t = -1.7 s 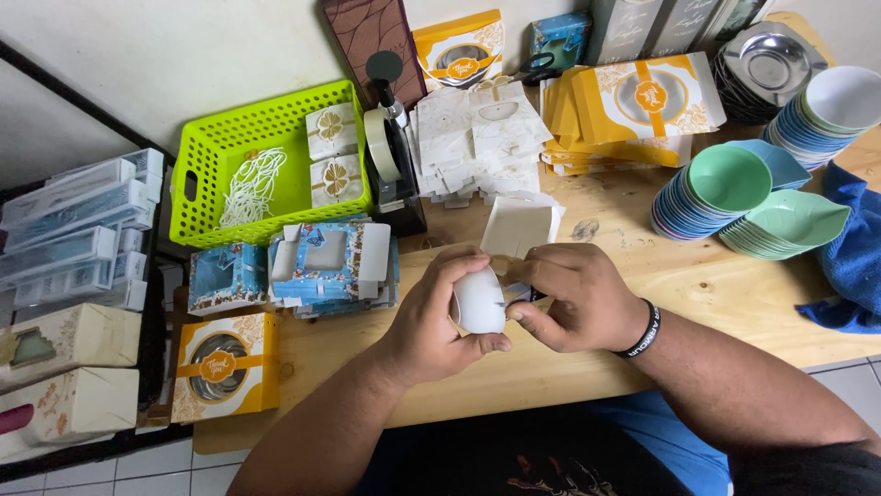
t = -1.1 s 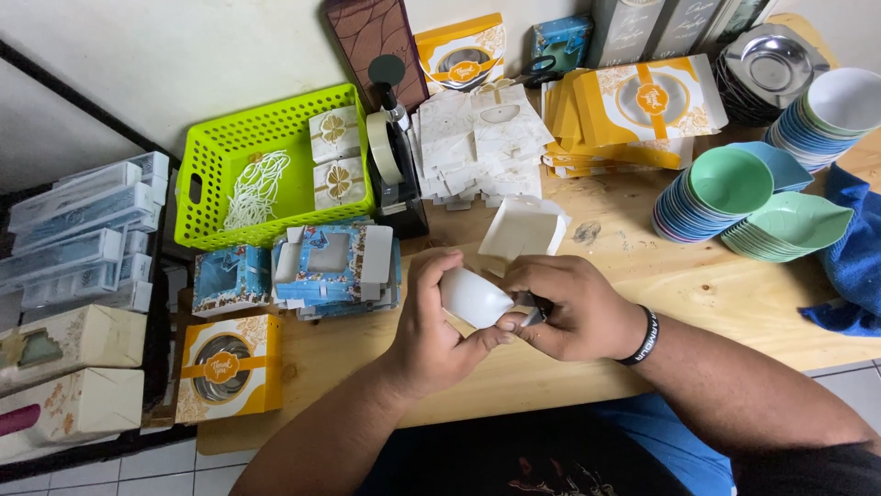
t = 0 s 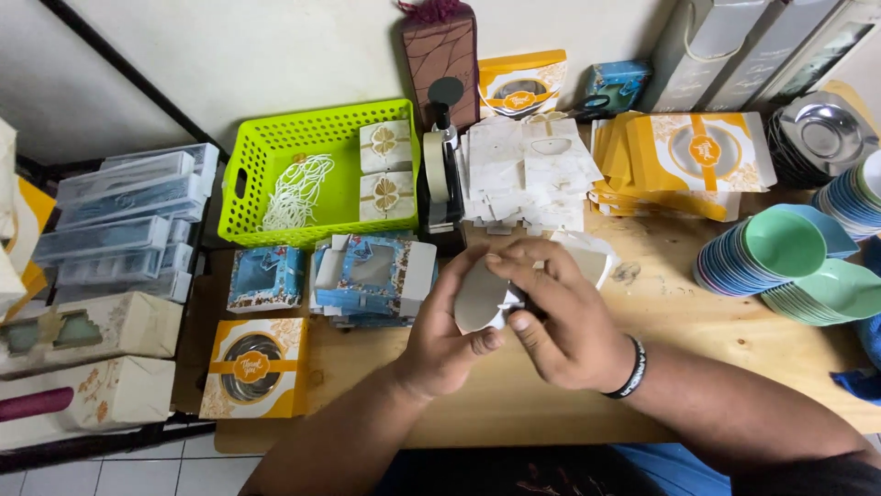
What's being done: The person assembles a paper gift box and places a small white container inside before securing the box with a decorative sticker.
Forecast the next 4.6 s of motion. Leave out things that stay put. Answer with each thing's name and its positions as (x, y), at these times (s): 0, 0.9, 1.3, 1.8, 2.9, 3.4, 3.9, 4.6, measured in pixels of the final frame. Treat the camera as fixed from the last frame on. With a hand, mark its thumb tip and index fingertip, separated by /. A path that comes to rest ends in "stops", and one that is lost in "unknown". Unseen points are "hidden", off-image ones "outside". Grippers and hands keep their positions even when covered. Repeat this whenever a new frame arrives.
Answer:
black thread snips: (522, 302) (515, 300) (521, 300) (513, 315) (525, 300) (531, 306) (541, 303) (544, 304)
left hand: (502, 333)/(485, 240) (487, 323)/(490, 248) (492, 324)/(491, 249) (489, 327)/(491, 251) (494, 321)/(493, 251) (490, 332)/(494, 254) (489, 335)/(494, 249) (492, 341)/(484, 242)
right hand: (517, 314)/(492, 258) (517, 311)/(488, 272) (522, 299)/(487, 273) (511, 323)/(488, 289) (521, 298)/(492, 268) (520, 314)/(494, 265) (523, 309)/(491, 273) (531, 311)/(495, 265)

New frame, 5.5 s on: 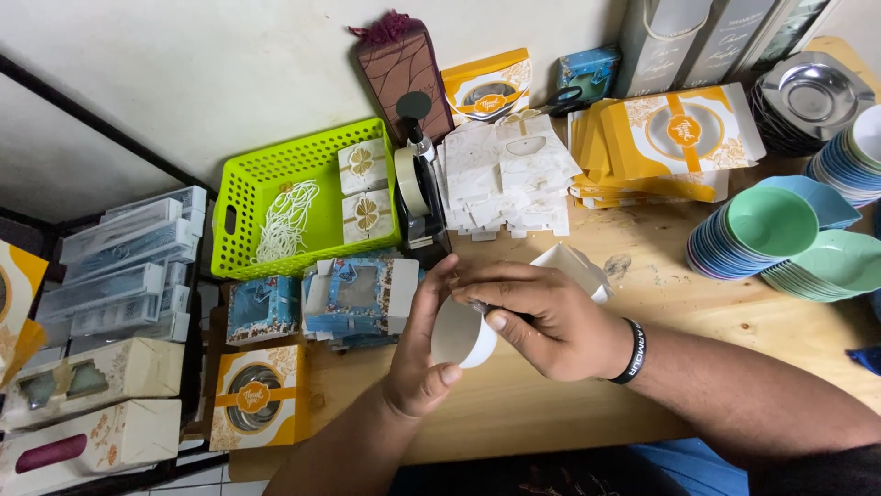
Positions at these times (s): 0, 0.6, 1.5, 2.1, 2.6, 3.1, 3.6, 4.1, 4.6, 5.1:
small white cup: (464, 332) (461, 349) (455, 317) (454, 308) (456, 307) (452, 309) (448, 307) (447, 309) (448, 312) (456, 317)
black thread snips: (511, 314) (509, 327) (489, 336) (490, 316) (492, 303) (497, 311) (489, 306) (526, 272) (508, 313) (503, 326)
left hand: (456, 370)/(457, 259) (445, 386)/(463, 268) (456, 370)/(459, 263) (467, 342)/(451, 256) (478, 342)/(444, 257) (483, 348)/(444, 260) (484, 344)/(432, 260) (484, 346)/(424, 265) (486, 353)/(430, 267) (475, 364)/(452, 267)
right hand: (492, 318)/(456, 296) (495, 337)/(453, 314) (482, 348)/(455, 305) (489, 310)/(450, 287) (495, 296)/(459, 276) (489, 311)/(455, 282) (488, 306)/(451, 282) (513, 282)/(494, 263) (507, 323)/(471, 277) (496, 332)/(451, 288)

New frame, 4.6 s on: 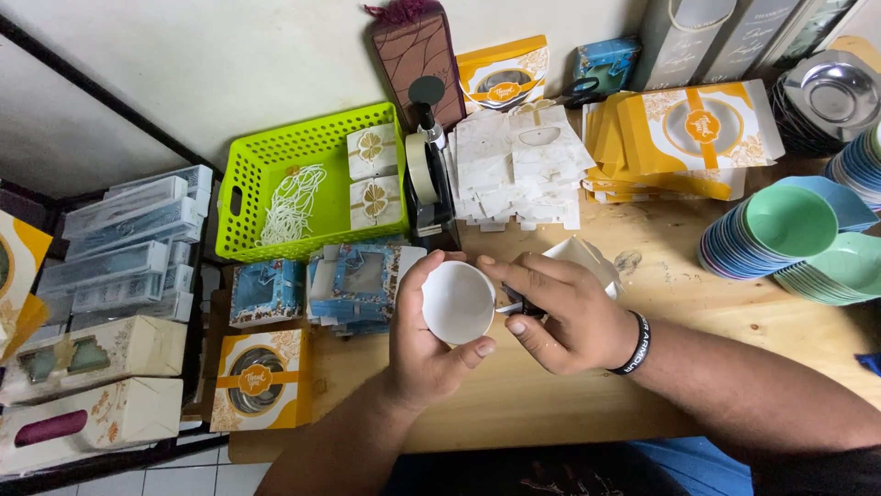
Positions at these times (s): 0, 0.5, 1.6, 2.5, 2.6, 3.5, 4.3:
small white cup: (457, 302) (465, 307) (468, 307) (466, 310) (467, 311) (472, 317) (473, 322)
left hand: (495, 344)/(440, 256) (483, 355)/(462, 256) (482, 351)/(461, 256) (482, 358)/(465, 258) (486, 361)/(467, 258) (482, 370)/(474, 257) (478, 377)/(467, 257)
right hand: (519, 314)/(483, 266) (508, 322)/(463, 277) (508, 305)/(464, 283) (506, 316)/(460, 287) (508, 318)/(467, 292) (512, 299)/(468, 290) (515, 293)/(471, 285)

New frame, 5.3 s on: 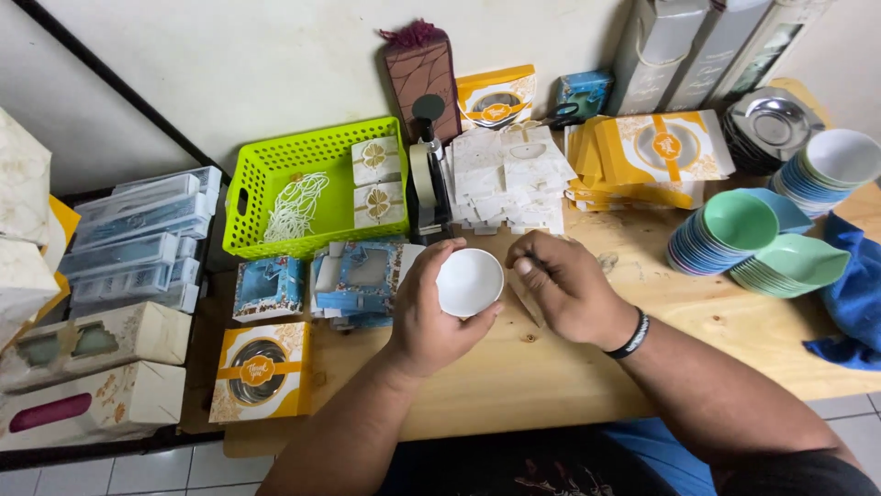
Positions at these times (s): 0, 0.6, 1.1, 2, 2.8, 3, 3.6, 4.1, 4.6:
small white cup: (469, 282) (468, 285) (506, 252) (480, 263) (478, 272) (481, 281) (484, 295) (463, 265) (459, 301)
black thread snips: hidden (574, 270) (584, 215) (519, 244) (524, 239) (521, 244) (550, 248) (574, 251) (550, 307)
left hand: (497, 302)/(449, 245) (500, 309)/(447, 247) (515, 303)/(501, 204) (495, 301)/(477, 210) (468, 308)/(489, 230) (459, 301)/(502, 238) (460, 308)/(513, 256) (499, 301)/(436, 219) (485, 325)/(437, 268)
right hand: (520, 259)/(510, 268) (547, 263)/(542, 256) (595, 238)/(544, 187) (515, 240)/(477, 214) (516, 235)/(476, 214) (523, 245)/(484, 219) (516, 255)/(490, 261) (557, 268)/(536, 243) (498, 380)/(490, 364)

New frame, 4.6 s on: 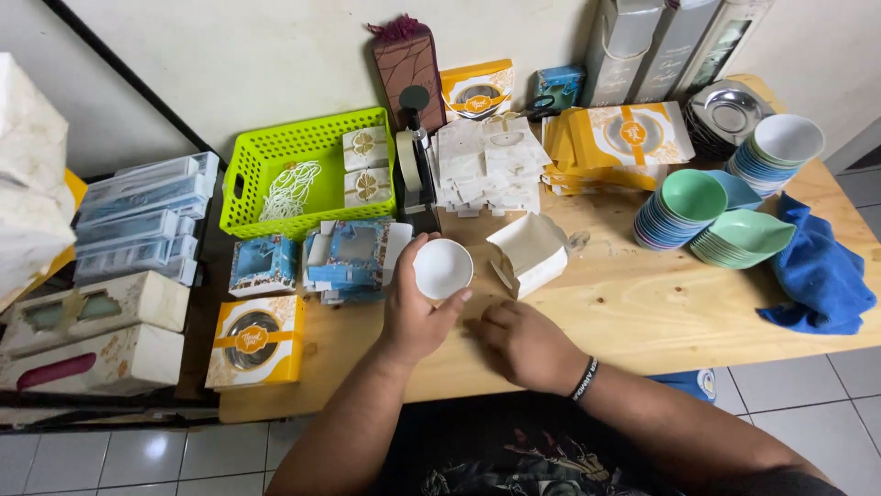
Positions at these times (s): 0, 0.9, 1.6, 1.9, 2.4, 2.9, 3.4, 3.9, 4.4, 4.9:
small white cup: (442, 269) (440, 264) (595, 215) (606, 195) (583, 222) (527, 234) (517, 246) (520, 241) (510, 249) hidden
black thread snips: (521, 269) (499, 339) stops
white and gold paper gift box: (527, 254) (527, 254) (527, 254) (527, 254) (517, 232) (519, 243) stops
left hand: (465, 291)/(421, 237) (469, 283)/(417, 235) (520, 290)/(494, 214) (525, 297)/(499, 221) (498, 279)/(503, 224) (508, 281)/(501, 216) (503, 281)/(506, 218) (508, 282)/(503, 216) (511, 284)/(480, 213) (503, 284)/(506, 247)
right hand: (479, 345)/(472, 331) (530, 337)/(516, 321) (568, 225)/(558, 193) (580, 202)/(570, 214) (568, 206)/(567, 189) (541, 209)/(553, 215) (535, 223)/(547, 227) (537, 217)/(540, 205) (537, 218)/(535, 186) (524, 231)/(515, 233)

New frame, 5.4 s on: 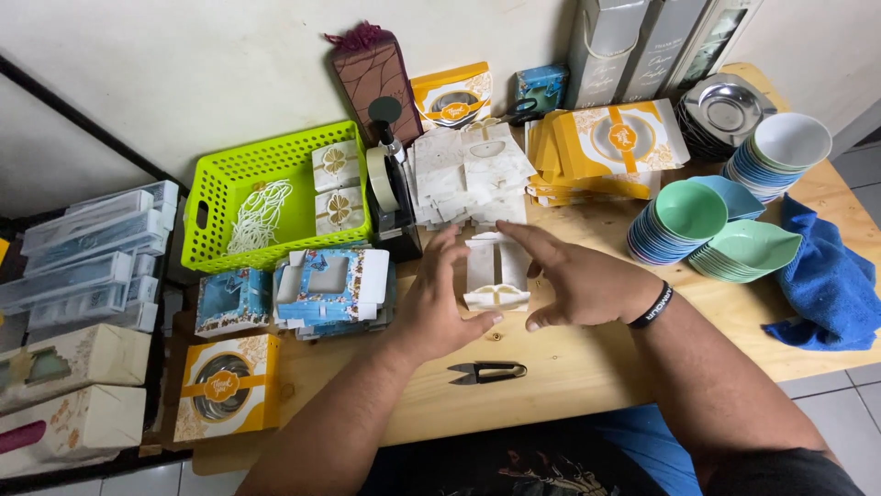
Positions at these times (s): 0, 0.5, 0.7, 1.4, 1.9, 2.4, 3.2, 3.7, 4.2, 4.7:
white and gold paper gift box: (496, 273) (497, 287) (494, 296) (481, 296) (485, 305) (485, 304) (480, 293) stops
left hand: (495, 316)/(467, 251) (498, 299)/(483, 258) (486, 292)/(471, 257) (471, 300)/(449, 273) (477, 320)/(467, 289) (483, 327)/(477, 294) (490, 320)/(479, 290) (492, 309)/(477, 282) (478, 300)/(476, 281) (466, 287)/(465, 279)
right hand: (528, 326)/(501, 225) (529, 350)/(516, 281) (519, 320)/(505, 295) (497, 291)/(497, 237) (490, 299)/(493, 268) (489, 328)/(477, 267) (500, 301)/(484, 271) (498, 299)/(483, 260) (494, 297)/(482, 259) (501, 280)/(493, 275)

